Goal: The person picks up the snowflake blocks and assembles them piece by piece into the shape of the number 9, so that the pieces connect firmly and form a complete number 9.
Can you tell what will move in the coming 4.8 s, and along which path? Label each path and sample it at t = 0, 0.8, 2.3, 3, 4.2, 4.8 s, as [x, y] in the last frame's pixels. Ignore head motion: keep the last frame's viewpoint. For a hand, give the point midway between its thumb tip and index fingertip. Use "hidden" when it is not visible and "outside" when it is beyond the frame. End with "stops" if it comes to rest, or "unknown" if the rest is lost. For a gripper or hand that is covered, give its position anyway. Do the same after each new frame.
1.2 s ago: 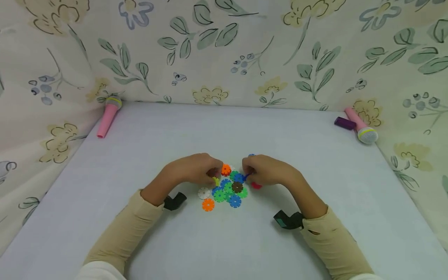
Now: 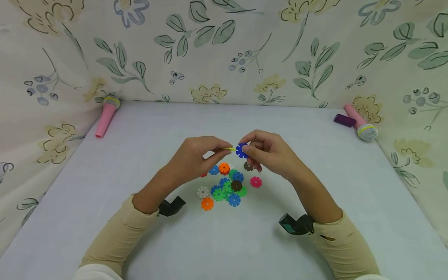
yellow snowflake block: [232, 149] [235, 150] [221, 151] [221, 155] hidden [225, 149]
dark blue snowflake block: [242, 151] [240, 151] [230, 147] [228, 144] [236, 149] [238, 152]
pink snowflake block: [256, 182] [256, 182] [255, 182] [251, 167] [248, 154] [248, 156]
left hand: [229, 154] [232, 154] [225, 147] [223, 144] [232, 150] [234, 152]
right hand: [242, 149] [240, 150] [254, 183] [251, 166] [248, 150] [246, 151]

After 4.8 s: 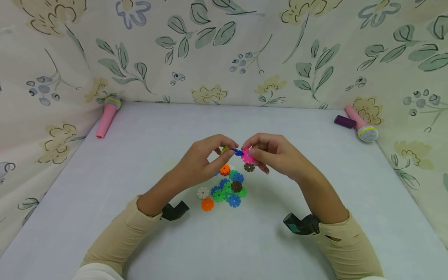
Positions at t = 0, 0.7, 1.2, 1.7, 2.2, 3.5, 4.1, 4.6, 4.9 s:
yellow snowflake block: [225, 149] [225, 153] [226, 159] [220, 158] [224, 165] hidden hidden [219, 163] [223, 174]
dark blue snowflake block: [238, 152] [238, 152] [232, 156] [228, 151] [232, 155] [229, 156] [229, 159] [226, 157] [225, 166]
pink snowflake block: [248, 156] [247, 156] [243, 157] [239, 154] [240, 153] [235, 151] [236, 153] [234, 152] [234, 158]
brown snowflake block: [249, 167] [249, 167] [249, 167] [249, 166] [251, 167] [246, 151] [247, 154] [242, 151] [240, 155]
right hand: [247, 152] [245, 152] [244, 150] [247, 168] [253, 168] [245, 149] [244, 153] [242, 148] [240, 150]

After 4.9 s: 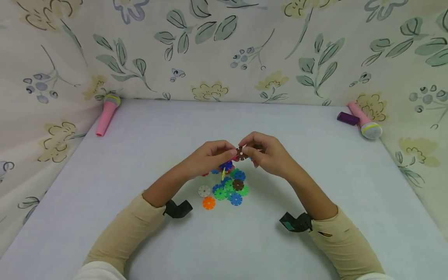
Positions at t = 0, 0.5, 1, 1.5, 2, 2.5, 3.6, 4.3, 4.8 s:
yellow snowflake block: [224, 173] [228, 181] [231, 179] [229, 166] hidden hidden [211, 175] stops
dark blue snowflake block: [226, 165] [226, 170] [227, 170] [229, 161] [223, 158] [217, 155] [215, 165] [213, 158] [212, 164]
pink snowflake block: [235, 157] [230, 164] [230, 162] [230, 158] [225, 154] [220, 150] [220, 157] hidden hidden
brown snowflake block: [242, 153] [237, 156] [236, 154] [237, 151] [239, 150] [229, 146] [228, 154] hidden hidden
light blue snowflake block: hidden [254, 155] [256, 154] [248, 150] [247, 151] [237, 147] [236, 150] [234, 142] [235, 147]
orange snowflake block: [226, 168] [226, 168] [226, 168] [226, 168] [226, 168] [226, 168] [238, 173] [244, 143] [243, 150]
left hand: [236, 154] [236, 155] [234, 153] [235, 151] [237, 153] [232, 149] [232, 144] [233, 142] [234, 146]
right hand: [242, 149] [251, 158] [255, 158] [247, 150] [246, 151] [238, 146] [237, 174] [245, 141] [243, 147]

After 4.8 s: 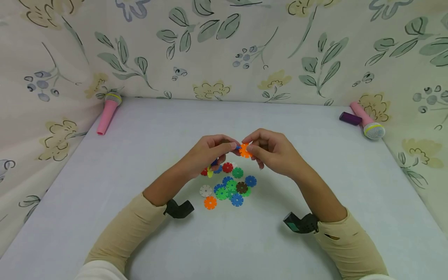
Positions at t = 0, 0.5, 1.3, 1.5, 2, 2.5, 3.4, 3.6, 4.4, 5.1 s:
yellow snowflake block: [210, 173] [210, 176] [212, 169] [216, 168] [217, 168] [219, 168] [219, 172] [221, 175] [222, 175] [218, 179]
pink snowflake block: hidden hidden [210, 151] [212, 152] [211, 154] [210, 155] hidden hidden hidden [210, 165]
light blue snowflake block: [237, 147] [238, 150] [227, 133] [226, 137] [223, 140] [219, 140] hidden hidden hidden hidden
orange snowflake block: [246, 150] [245, 153] [234, 132] [233, 133] [230, 134] [228, 134] [237, 148] [240, 153] [233, 149] [226, 142]
brown snowflake block: [242, 187] [242, 187] [242, 187] [242, 187] [240, 191] [238, 186] [248, 157] [250, 160] [245, 154] [239, 145]
left hand: [237, 146] [238, 151] [226, 134] [227, 135] [226, 134] [224, 133] [233, 148] [235, 153] [233, 153] [232, 141]
right hand: [246, 147] [244, 151] [244, 170] [244, 187] [242, 192] [240, 187] [247, 153] [250, 155] [246, 147] [232, 174]

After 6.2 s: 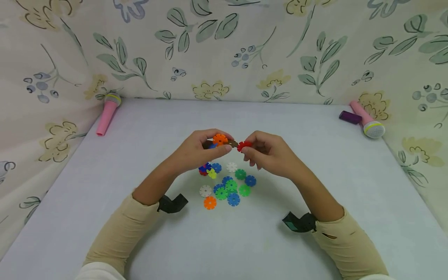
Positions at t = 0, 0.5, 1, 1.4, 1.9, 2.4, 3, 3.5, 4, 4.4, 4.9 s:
yellow snowflake block: [212, 173] [210, 174] [214, 179] [213, 180] [223, 184] [233, 183] [217, 184] [221, 180] [223, 172] [227, 177] [230, 176]
dark blue snowflake block: [205, 167] [207, 170] [209, 172] [206, 172] [214, 179] [223, 180] [208, 179] [212, 176] [215, 168] [219, 173] [221, 175]
light blue snowflake block: [212, 145] [213, 152] [217, 154] [215, 152] [214, 155] [213, 158] hidden hidden hidden hidden hidden
orange snowflake block: [221, 139] [222, 145] [226, 148] [224, 145] [219, 146] [217, 143] [208, 143] [212, 150] [209, 143] [212, 145] [212, 149]
red snowflake block: [244, 146] [244, 153] [246, 153] [244, 152] [241, 145] [236, 137] [230, 143] [228, 140] [232, 141] [235, 145] [236, 148]
white snowflake block: [232, 167] [232, 167] [232, 167] [232, 167] [232, 167] [233, 168] [246, 163] [255, 159] [242, 148] [244, 153] [241, 155]
left hand: [231, 144] [232, 150] [236, 154] [234, 152] [230, 148] [227, 141] [228, 143] [225, 139] [228, 138] [231, 145] [231, 148]
right hand: [243, 152] [243, 159] [245, 159] [242, 157] [233, 170] [236, 172] [244, 169] [254, 161] [244, 146] stops

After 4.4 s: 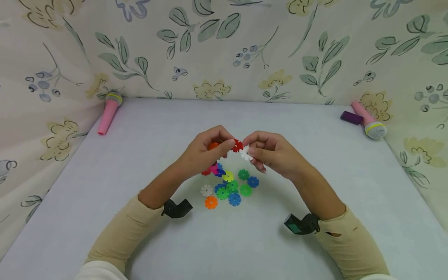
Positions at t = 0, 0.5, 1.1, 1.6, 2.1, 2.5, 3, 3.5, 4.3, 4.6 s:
yellow snowflake block: [228, 177] [231, 176] [229, 175] [219, 178] [215, 179] [216, 177] [219, 174] [219, 174] [226, 167] [224, 169]
dark blue snowflake block: [221, 173] [223, 175] [220, 173] [210, 174] [206, 175] [207, 173] [210, 172] [211, 172] [217, 168] [215, 171]
pink snowflake block: [214, 169] [217, 170] [212, 168] [203, 169] [200, 169] [200, 167] [203, 167] [205, 168] [209, 167] [209, 170]
orange snowflake block: [214, 145] [214, 149] [205, 144] [197, 140] [199, 143] [198, 142] [200, 142] [201, 143] hidden hidden
brown snowflake block: hidden hidden [211, 141] [202, 137] [204, 139] [203, 138] [206, 139] [208, 141] hidden hidden
red snowflake block: [237, 145] [238, 148] [221, 140] [212, 134] [214, 139] [214, 137] [216, 136] [218, 138] [206, 140] [203, 139]
white snowflake block: [246, 153] [243, 155] [232, 145] [222, 139] [224, 143] [224, 142] [226, 140] [227, 142] [217, 138] [214, 138]
red snowflake block: [206, 172] [206, 172] [206, 172] [211, 168] [216, 164] [219, 161] [240, 143] [237, 144] [228, 135] [224, 134]
left hand: [233, 145] [233, 148] [231, 146] [223, 139] [224, 146] [223, 144] [226, 142] [228, 143] [218, 141] [217, 139]
right hand: [246, 151] [244, 149] [241, 150] [227, 174] [207, 172] [219, 164] [241, 149] [238, 151] [235, 175] [231, 189]

